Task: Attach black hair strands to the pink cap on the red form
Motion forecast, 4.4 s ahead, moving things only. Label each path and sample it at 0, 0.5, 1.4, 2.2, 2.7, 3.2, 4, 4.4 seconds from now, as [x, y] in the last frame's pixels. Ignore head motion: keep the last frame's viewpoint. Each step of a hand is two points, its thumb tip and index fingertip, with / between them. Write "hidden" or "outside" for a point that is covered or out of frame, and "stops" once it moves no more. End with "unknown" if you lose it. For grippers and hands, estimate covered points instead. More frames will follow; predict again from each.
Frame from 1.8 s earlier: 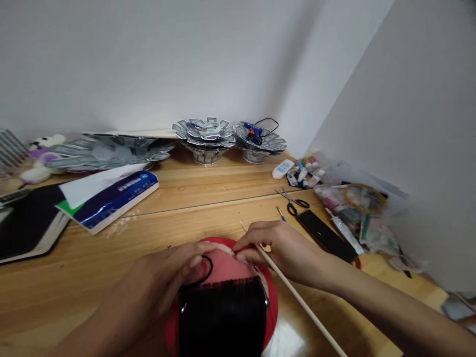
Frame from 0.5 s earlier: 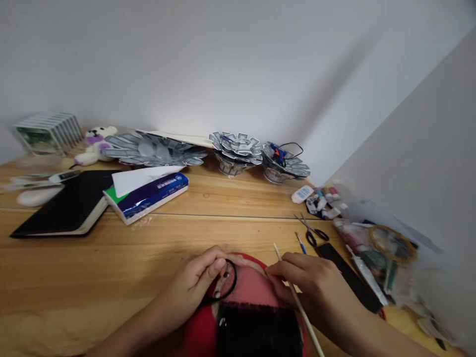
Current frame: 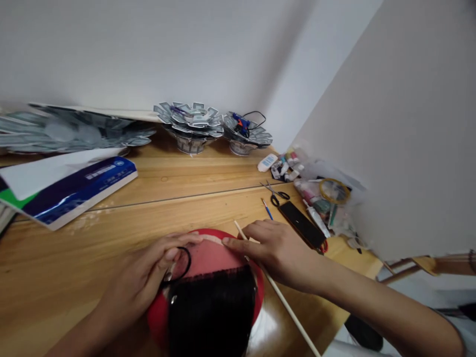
wooden-handled hook needle: [277, 290] [299, 320] [275, 320] [284, 304] [279, 291] [279, 285] [322, 271] [275, 231]
bundle of black hair strands: [173, 281] [172, 277] [172, 279] [173, 279] [172, 282] [169, 285] [146, 291] [67, 323]
red form with pink wig cap: [207, 293] [211, 295] [209, 296] [209, 294] [208, 289] [206, 287] [204, 287] [204, 279]
left hand: [175, 248]/[196, 240] [176, 249]/[191, 242] [179, 251]/[193, 243] [178, 248]/[198, 243] [178, 249]/[200, 244] [192, 254]/[206, 240] [164, 230]/[176, 247] [174, 266]/[193, 259]
right hand: [242, 246]/[226, 244] [261, 293]/[257, 293] [262, 297]/[256, 295] [256, 304]/[262, 301] [258, 294]/[267, 297] [254, 303]/[256, 298] [300, 265]/[299, 273] [206, 238]/[219, 242]

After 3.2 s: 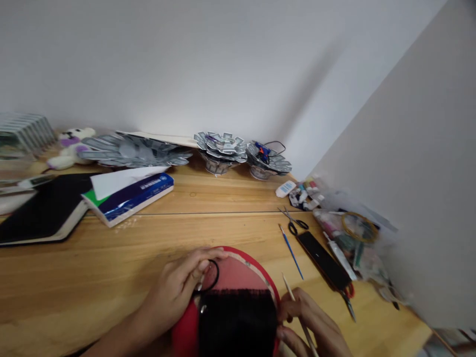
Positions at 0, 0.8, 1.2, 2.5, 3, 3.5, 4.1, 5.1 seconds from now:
wooden-handled hook needle: [300, 317] [347, 314] [299, 256] [265, 231] [265, 231] [263, 238] [267, 245] [293, 309]
bundle of black hair strands: [199, 292] [182, 292] [130, 303] [145, 290] [148, 289] [148, 286] [145, 292] [130, 315]
red form with pink wig cap: [229, 302] [230, 300] [233, 292] [228, 278] [229, 275] [228, 275] [231, 281] [234, 304]
left hand: [222, 266]/[230, 256] [200, 240]/[206, 257] [206, 274]/[222, 270] [222, 292]/[226, 291] [214, 287]/[215, 290] [218, 271]/[221, 269] [213, 279]/[218, 281] [210, 270]/[230, 259]
right hand: [274, 331]/[275, 327] [322, 302]/[321, 313] [238, 252]/[245, 259] [214, 243]/[226, 249] [213, 246]/[224, 249] [209, 252]/[221, 250] [211, 254]/[226, 250] [263, 331]/[256, 269]

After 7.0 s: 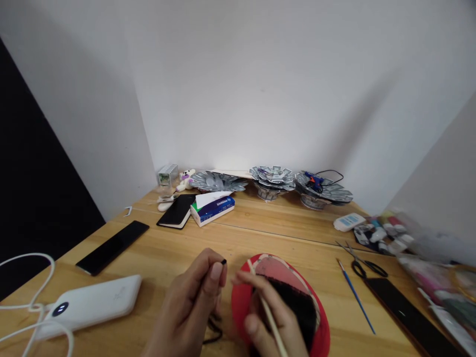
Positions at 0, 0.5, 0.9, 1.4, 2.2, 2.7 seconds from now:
wooden-handled hook needle: [268, 311] [303, 320] [313, 312] [314, 312] [339, 334] [357, 323]
bundle of black hair strands: [216, 322] [264, 292] [270, 284] [274, 287] [280, 286] [226, 314]
left hand: [228, 263]/[224, 293] [266, 286]/[264, 315] [263, 276]/[266, 285] [271, 287]/[272, 308] [272, 289]/[280, 307] [244, 267]/[249, 283]
right hand: [240, 310]/[233, 281] [265, 296]/[255, 294] [270, 283]/[269, 293] [277, 288]/[267, 280] [285, 284]/[281, 294] [315, 277]/[312, 266]

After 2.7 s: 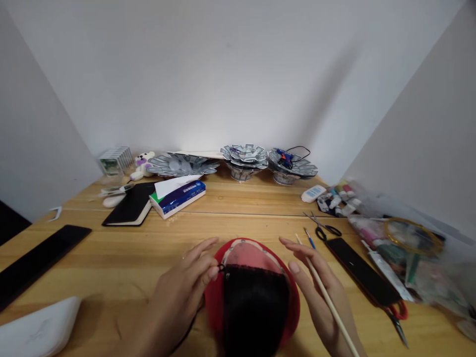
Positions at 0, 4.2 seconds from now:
wooden-handled hook needle: [327, 297] [295, 250]
bundle of black hair strands: [190, 325] [182, 269]
left hand: [212, 263]/[219, 278] [244, 296]/[259, 298]
right hand: [288, 259]/[284, 246] [268, 225]/[254, 219]

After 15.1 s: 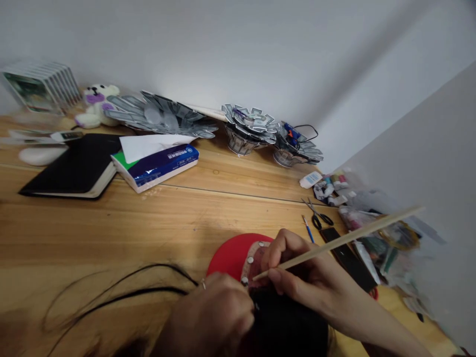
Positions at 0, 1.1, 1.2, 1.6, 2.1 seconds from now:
wooden-handled hook needle: [336, 243] [304, 308] [310, 307] [354, 300] [367, 297]
left hand: [243, 303]/[249, 325] [233, 279]/[233, 307] stops
right hand: [264, 267]/[271, 276] [270, 297]/[278, 314] [269, 294]/[277, 311] [273, 280]/[284, 301] [275, 281]/[286, 305]

